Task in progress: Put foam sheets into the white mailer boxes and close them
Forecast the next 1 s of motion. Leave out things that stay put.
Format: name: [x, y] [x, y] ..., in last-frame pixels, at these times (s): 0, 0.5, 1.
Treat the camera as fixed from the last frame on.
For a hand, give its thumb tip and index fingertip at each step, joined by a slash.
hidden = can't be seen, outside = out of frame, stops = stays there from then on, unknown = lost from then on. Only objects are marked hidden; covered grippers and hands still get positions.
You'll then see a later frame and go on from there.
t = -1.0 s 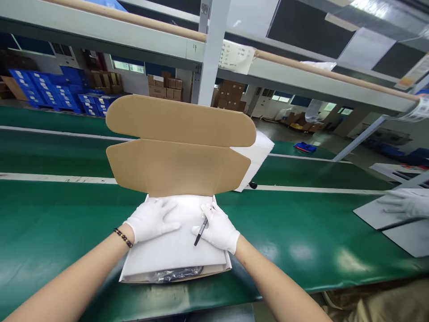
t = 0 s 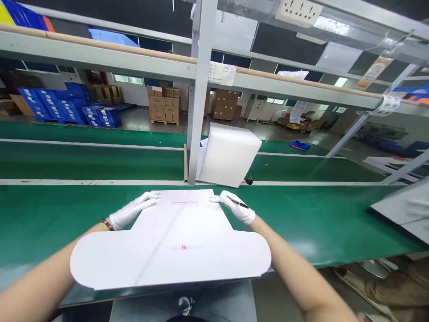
white mailer box: [180, 234] [179, 241] [184, 198]
black marker pen: [238, 203] [210, 260] [197, 214]
left hand: [155, 195]/[161, 194] [168, 271]/[174, 232] [182, 217]/[186, 196]
right hand: [214, 200]/[218, 206] [198, 275]/[203, 242] [193, 221]/[196, 202]

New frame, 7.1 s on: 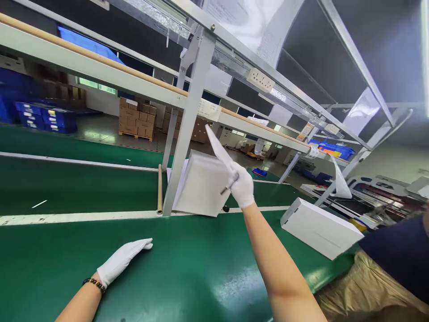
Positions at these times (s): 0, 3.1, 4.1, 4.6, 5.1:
black marker pen: [229, 185] hidden [195, 267] [258, 307] [184, 316]
white foam sheet: [220, 150] hidden [189, 219] [262, 220] [134, 289]
white mailer box: hidden hidden hidden [134, 307] [137, 294]
left hand: [143, 244]/[153, 241] [125, 246]/[125, 230] outside [129, 251]/[130, 244] [100, 229]/[98, 231]

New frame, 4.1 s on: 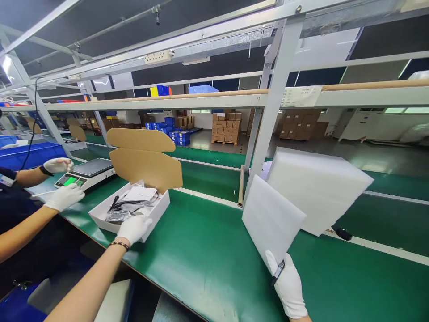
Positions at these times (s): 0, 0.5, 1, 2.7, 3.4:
black marker pen: [278, 272] outside [258, 294] [285, 292] [262, 267]
white foam sheet: [271, 219] outside [220, 244] hidden hidden
white mailer box: [133, 204] [220, 243] [222, 245] [233, 274] [246, 232]
left hand: [151, 218]/[147, 218] [218, 217]/[219, 216] [203, 198]/[202, 200] [201, 240]/[208, 229] [228, 261]/[234, 233]
right hand: [268, 251]/[271, 255] outside/[369, 301] [268, 296]/[247, 267] [260, 276]/[270, 266] [258, 286]/[256, 248]

